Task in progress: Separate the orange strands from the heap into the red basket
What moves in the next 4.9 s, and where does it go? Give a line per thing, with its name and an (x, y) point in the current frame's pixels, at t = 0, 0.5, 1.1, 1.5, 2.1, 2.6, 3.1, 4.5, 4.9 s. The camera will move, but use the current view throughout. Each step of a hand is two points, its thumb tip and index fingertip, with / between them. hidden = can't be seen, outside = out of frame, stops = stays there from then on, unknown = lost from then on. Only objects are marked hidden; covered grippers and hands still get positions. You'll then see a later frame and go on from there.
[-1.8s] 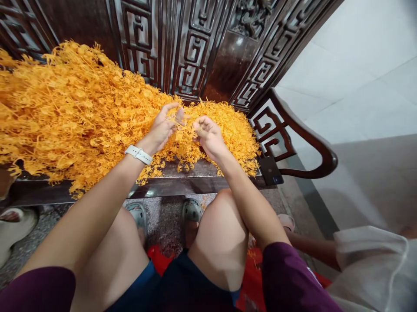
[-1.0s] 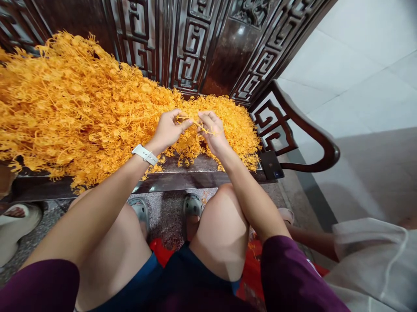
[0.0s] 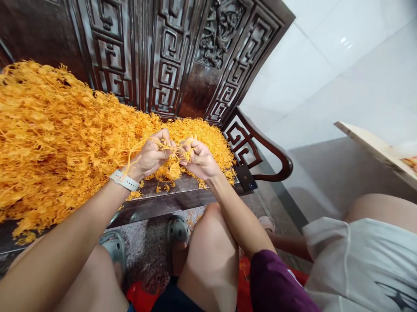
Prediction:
orange branched strand: (173, 152) (133, 122) (162, 140) (176, 144) (136, 133) (151, 137) (167, 146) hidden (158, 114)
left hand: (179, 153)/(168, 147) (144, 122)/(139, 124) (164, 131)/(166, 135) (179, 141)/(172, 150) (142, 116)/(140, 129) (155, 130)/(154, 134) (163, 143)/(161, 147) unknown
right hand: (186, 154)/(186, 149) (216, 133)/(213, 137) (169, 146)/(176, 149) (181, 134)/(185, 142) (157, 243)/(161, 243) (185, 131)/(184, 138) (167, 146)/(173, 143) (142, 183)/(132, 192) (211, 147)/(204, 146)

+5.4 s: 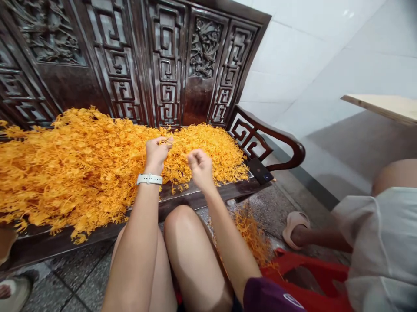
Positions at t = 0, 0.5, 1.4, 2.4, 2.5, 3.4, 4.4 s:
orange branched strand: (167, 139) (163, 128) (169, 145) (161, 129) (160, 128) (168, 152) hidden
left hand: (173, 136)/(171, 141) (169, 132)/(167, 136) (175, 143)/(169, 146) (163, 127)/(170, 135) (164, 128)/(169, 136) (175, 147)/(170, 144) (224, 191)/(225, 186)
right hand: (185, 157)/(186, 163) (207, 161)/(201, 164) (167, 168)/(170, 172) (171, 150)/(173, 157) (174, 151)/(176, 158) (164, 160)/(169, 165) unknown

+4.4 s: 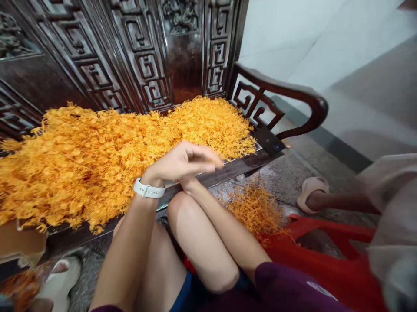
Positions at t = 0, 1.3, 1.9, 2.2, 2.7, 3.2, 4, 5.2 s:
orange branched strand: hidden (200, 122) (229, 113) (245, 122) (221, 131) (187, 149) (157, 138) (190, 150)
left hand: (215, 177)/(219, 170) (136, 148)/(141, 140) (125, 145)/(124, 141) (136, 143)/(122, 132) (196, 142)/(197, 162) (181, 133)/(187, 139) (164, 128)/(164, 124) (187, 155)/(196, 146)

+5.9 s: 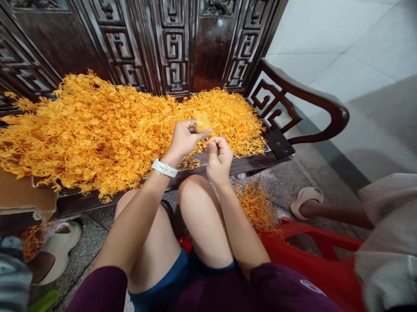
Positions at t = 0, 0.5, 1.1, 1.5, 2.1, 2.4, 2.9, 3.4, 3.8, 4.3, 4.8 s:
orange branched strand: (203, 127) (171, 104) (198, 127) (197, 130) (175, 116) (187, 121) (194, 120) (199, 123) (209, 131) (202, 128) (190, 93)
left hand: (219, 132)/(207, 132) (177, 105)/(178, 110) (196, 125)/(194, 128) (196, 125)/(193, 131) (178, 113)/(177, 117) (193, 115)/(190, 120) (201, 117)/(201, 122) (201, 120)/(203, 124) (201, 129)/(209, 134) (200, 127)/(205, 132) (192, 104)/(199, 107)
right hand: (212, 139)/(208, 146) (181, 203)/(175, 211) (204, 121)/(204, 123) (204, 129)/(206, 130) (189, 308)/(193, 274) (236, 126)/(210, 143) (196, 197)/(194, 203) (239, 140)/(214, 166) (221, 138)/(225, 124) (217, 243)/(220, 254) (236, 139)/(228, 145)

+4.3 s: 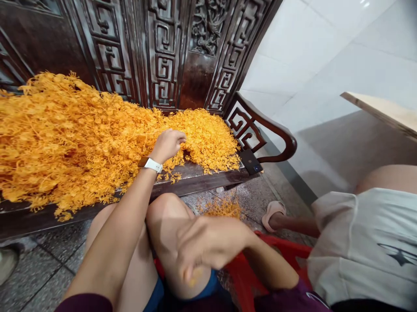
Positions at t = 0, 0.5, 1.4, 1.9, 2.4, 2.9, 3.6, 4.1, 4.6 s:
orange branched strand: (184, 142) (175, 110) (230, 133) (248, 196) hidden hidden hidden hidden hidden
orange branched strand: hidden hidden hidden hidden hidden hidden (212, 162) (254, 153) (287, 154)
left hand: (182, 140)/(186, 146) (176, 120)/(182, 123) (214, 129)/(212, 118) (173, 172)/(171, 170) (159, 174)/(156, 175) (180, 160)/(171, 163) (161, 157)/(159, 143) (140, 160)/(134, 153) unknown
right hand: (191, 257)/(193, 268) (212, 155)/(205, 160) (223, 124)/(217, 133) (237, 192)/(235, 190) (194, 189)/(192, 177) (181, 163)/(183, 154) (213, 155)/(217, 157) (280, 141)/(279, 152) (369, 122)/(326, 123)

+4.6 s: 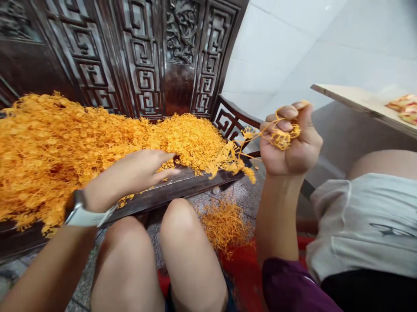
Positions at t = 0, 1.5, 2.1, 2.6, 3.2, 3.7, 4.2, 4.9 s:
orange branched strand: (254, 143) (162, 142) (171, 162) (157, 165) (175, 164) (170, 167) (185, 164) (161, 162)
right hand: (309, 105)/(280, 111) (166, 196)/(169, 198) (186, 146)/(183, 157) (161, 282)/(157, 278) (179, 158)/(180, 158) (211, 178)/(189, 195) (195, 151)/(198, 153) (173, 178)/(174, 188)

